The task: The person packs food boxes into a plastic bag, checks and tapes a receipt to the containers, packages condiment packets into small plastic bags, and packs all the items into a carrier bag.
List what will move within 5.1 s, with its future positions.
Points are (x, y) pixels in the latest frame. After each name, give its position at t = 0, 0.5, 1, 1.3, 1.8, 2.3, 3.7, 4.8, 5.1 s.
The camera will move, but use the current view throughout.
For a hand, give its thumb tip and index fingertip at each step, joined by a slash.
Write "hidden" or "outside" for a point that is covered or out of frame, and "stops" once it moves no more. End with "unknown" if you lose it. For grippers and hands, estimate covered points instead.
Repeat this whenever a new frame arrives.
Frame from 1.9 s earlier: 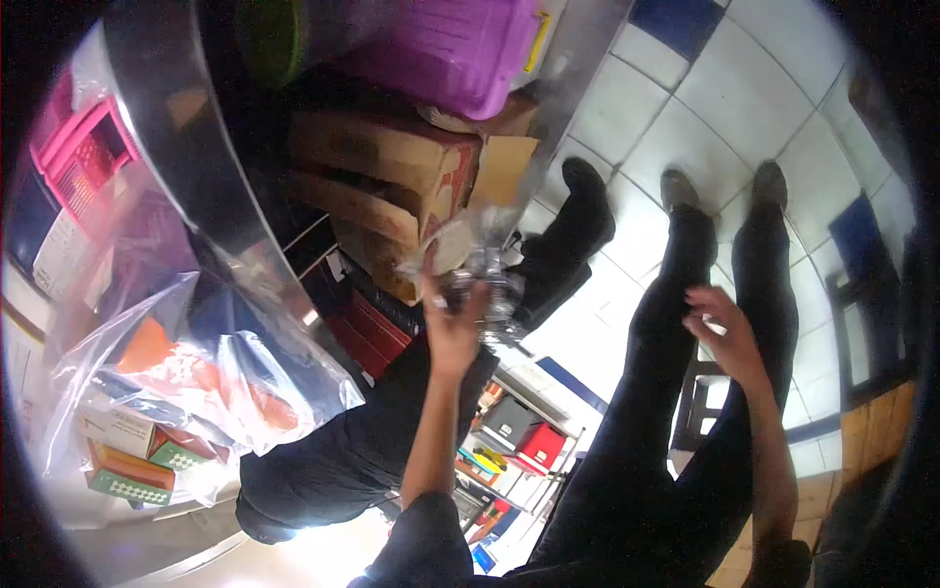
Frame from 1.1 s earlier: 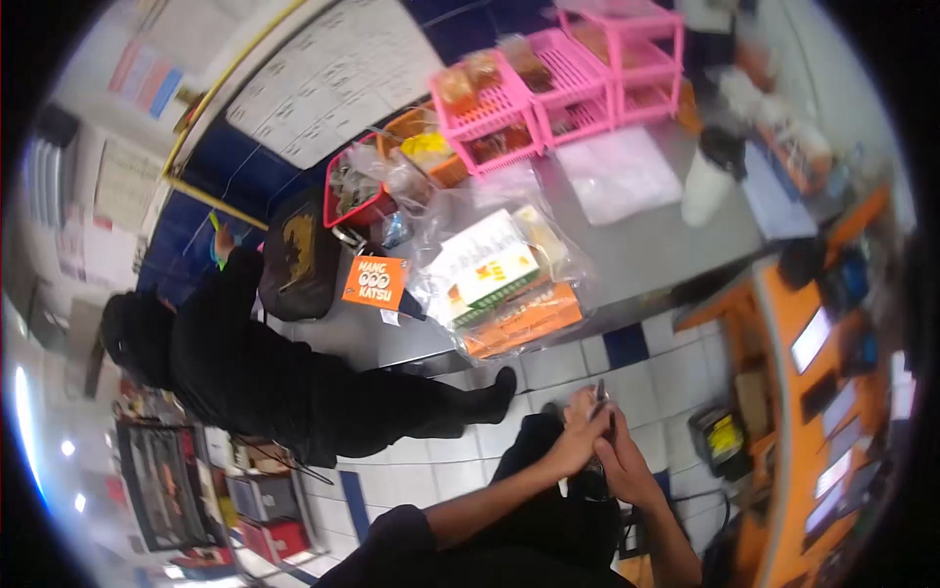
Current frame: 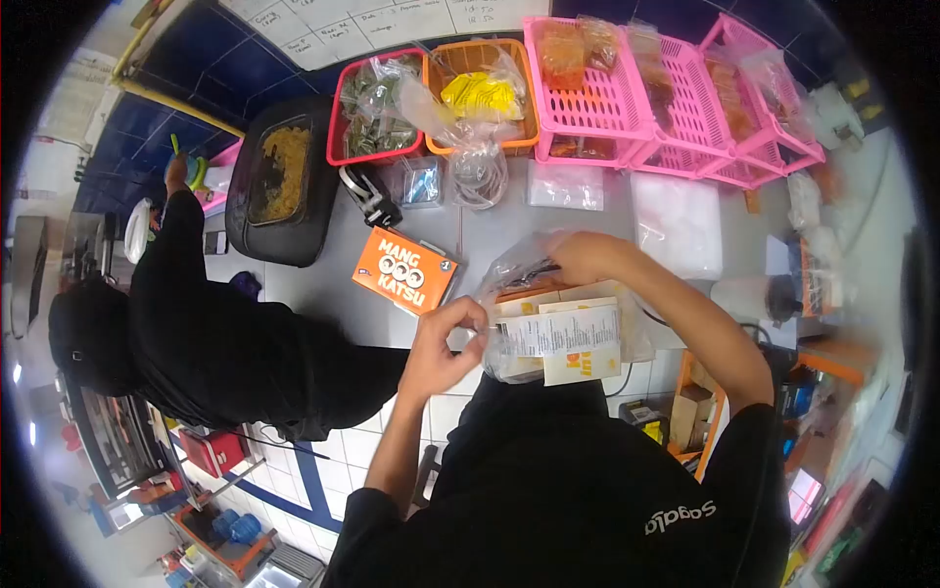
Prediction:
clear plastic bag of food boxes: (561, 323) (550, 323) (560, 327) (559, 316) (568, 319) (569, 322) (581, 299) stops
plastic-wrapped dark cutlery: (532, 273) (559, 282) (559, 282) (559, 282) (559, 282) hidden hidden hidden hidden
left hand: (482, 340)/(475, 331) (500, 398)/(482, 367) (543, 393)/(525, 346) (576, 386)/(575, 353) (595, 368)/(585, 336) (594, 366)/(586, 333) (603, 379)/(601, 255) (595, 376)/(591, 244) (601, 355)/(628, 275)
right hand: (554, 278)/(550, 262) (643, 302)/(648, 277) (652, 333)/(676, 282) (626, 365)/(647, 322) (678, 363)/(687, 355) (671, 401)/(669, 403) (637, 357)/(650, 336) (580, 304)/(585, 256) (587, 320)/(592, 262)

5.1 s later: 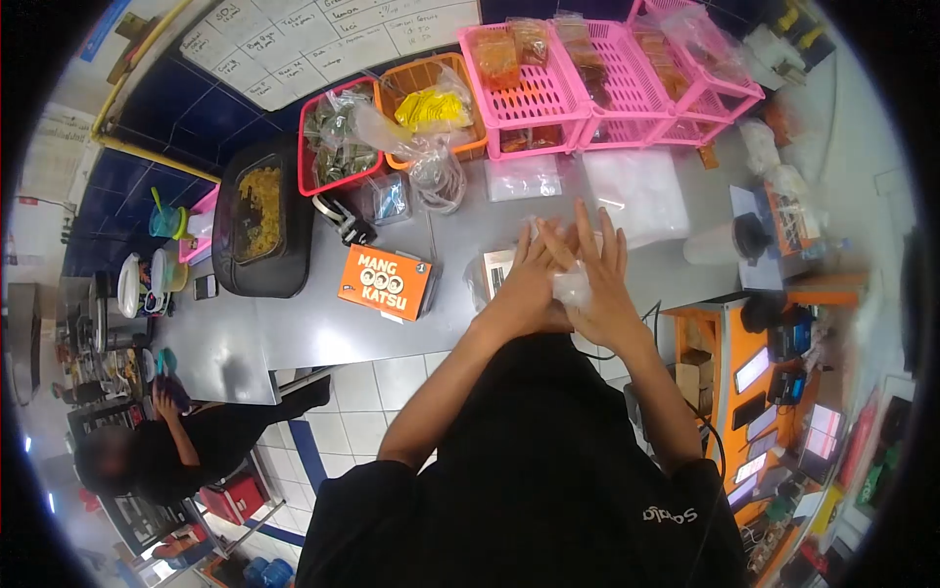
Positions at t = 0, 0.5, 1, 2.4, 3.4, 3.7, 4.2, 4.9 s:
clear plastic bag of food boxes: (555, 279) (554, 269) (559, 287) (749, 556) (633, 371) (543, 289) (491, 257) (512, 237)
left hand: (576, 319)/(583, 237) (610, 258)/(600, 243) (573, 248)/(554, 224) (694, 372)/(691, 320) (487, 406)/(472, 410) (573, 274)/(566, 251) (553, 245)/(550, 235) (552, 251)/(541, 243)
right hand: (552, 286)/(543, 229) (544, 291)/(570, 207) (548, 271)/(536, 230) unknown

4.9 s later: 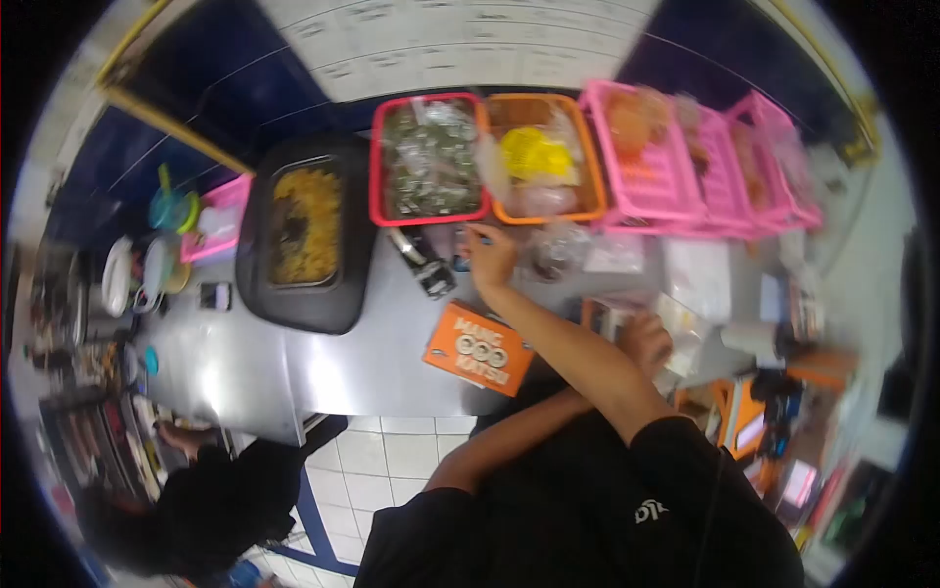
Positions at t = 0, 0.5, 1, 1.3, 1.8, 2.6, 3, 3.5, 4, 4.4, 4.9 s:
clear plastic bag of food boxes: (634, 335) (669, 336) (655, 346) (649, 347) (652, 335) stops
left hand: (669, 356)/(665, 350) (655, 372)/(660, 354) (665, 363)/(676, 345) (673, 362)/(684, 344) (667, 357)/(675, 343) (665, 355)/(671, 341) (671, 351)/(674, 338) (664, 357)/(667, 342) (663, 360)/(676, 337) (667, 358)/(676, 334) (673, 345)/(674, 331)
right hand: (470, 227)/(468, 227) (677, 354)/(673, 341) (704, 326)/(702, 321) (682, 334)/(680, 330) (755, 256)/(750, 252) (715, 329)/(714, 321) (739, 292)/(741, 291) (716, 277)/(717, 280) (690, 329)/(687, 322) (710, 332)/(706, 321) (691, 338)/(688, 328)

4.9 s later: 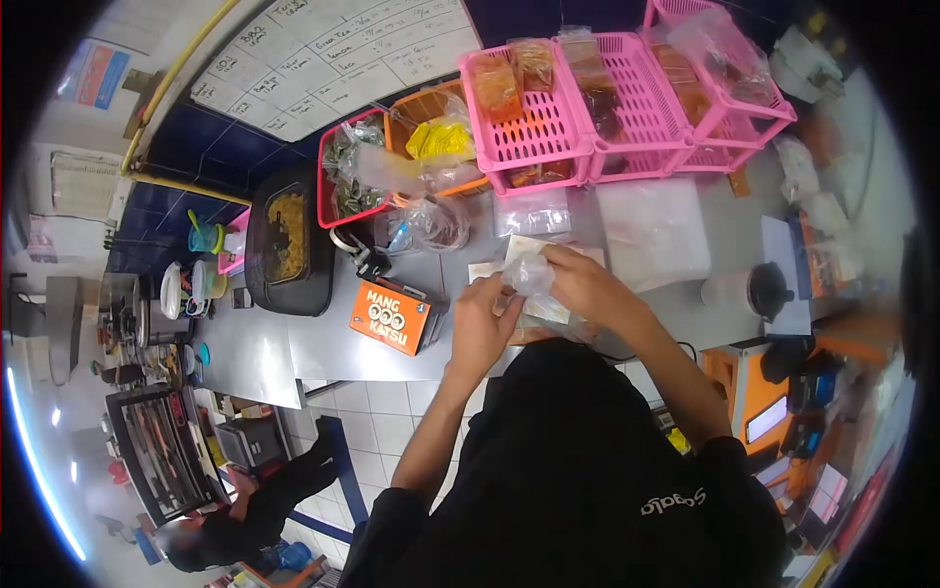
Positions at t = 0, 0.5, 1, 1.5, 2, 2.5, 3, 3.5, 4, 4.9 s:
white cable tie: hidden hidden hidden hidden hidden hidden hidden hidden (347, 265) (533, 273)
left hand: (518, 296)/(512, 280) (520, 290)/(511, 287) (517, 293)/(515, 286) (520, 294)/(516, 285) (523, 305)/(523, 282) (394, 271)/(399, 253) (404, 233)/(402, 226) (390, 228)/(390, 224) (338, 252)/(345, 255) (515, 295)/(522, 271)
right hand: (545, 287)/(540, 275) (546, 309)/(539, 293) (539, 296)/(543, 292) (537, 300)/(538, 296) (554, 281)/(540, 257) (611, 262)/(616, 234) (506, 368)/(511, 358) (401, 356)/(405, 337) (348, 282)/(352, 266) (544, 287)/(550, 279)

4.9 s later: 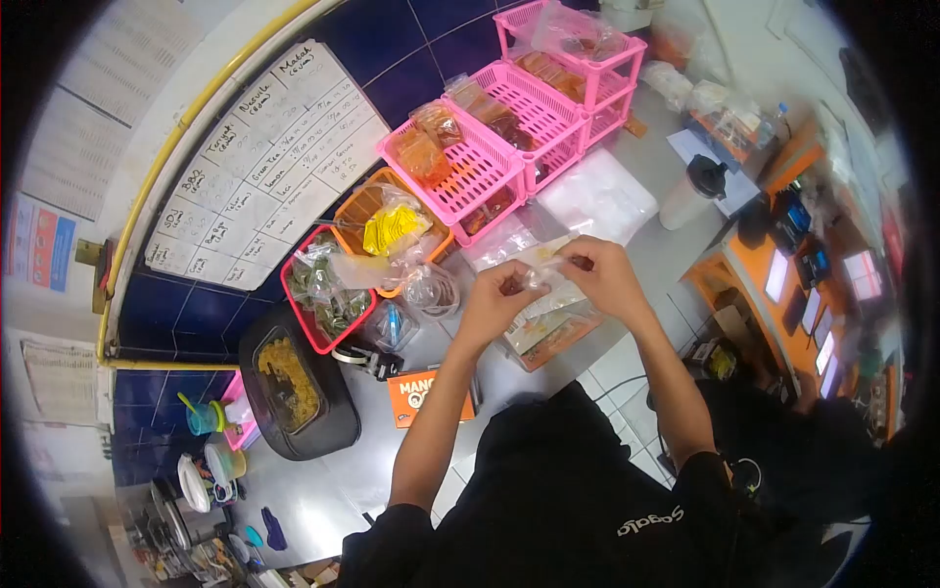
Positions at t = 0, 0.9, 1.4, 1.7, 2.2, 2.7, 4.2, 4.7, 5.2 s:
white cable tie: (543, 265) hidden hidden hidden hidden hidden (479, 276) stops
left hand: (540, 292)/(533, 271) (521, 303)/(515, 289) (515, 292)/(515, 276) (516, 291)/(510, 286) (526, 294)/(521, 285) (523, 302)/(533, 285) (426, 277)/(416, 263) (424, 272)/(432, 274) (457, 287)/(463, 270)
right hand: (560, 267)/(559, 260) (549, 271)/(551, 269) (544, 286)/(547, 271) (545, 261)/(543, 250) (542, 279)/(538, 265) (540, 270)/(543, 255) (517, 284)/(516, 283) stops

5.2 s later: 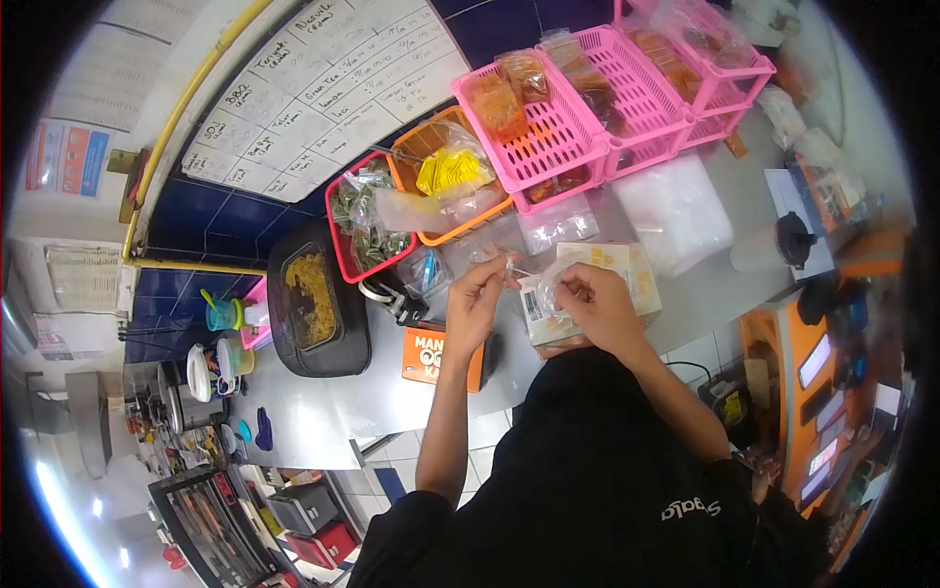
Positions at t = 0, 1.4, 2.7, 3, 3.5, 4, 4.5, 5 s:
clear plastic bag of food boxes: (585, 297) (579, 299) (586, 298) (588, 298) (588, 299) (572, 303) stops
clear bag of cable ties: (488, 265) (476, 271) (499, 284) (495, 288) (497, 291) (484, 287) (480, 290) (477, 292)
left hand: (501, 273)/(512, 256) (485, 280)/(478, 258) (518, 299)/(500, 257) (515, 296)/(496, 263) (520, 299)/(505, 272) (513, 285)/(493, 268) (517, 279)/(511, 269) (516, 282)/(510, 273)
right hand: (557, 290)/(558, 287) (540, 286)/(554, 290) (539, 292)/(554, 295) (540, 290)/(556, 291) (560, 290)/(558, 286) (522, 284)/(519, 271) (532, 277)/(527, 265) (529, 281)/(525, 270)

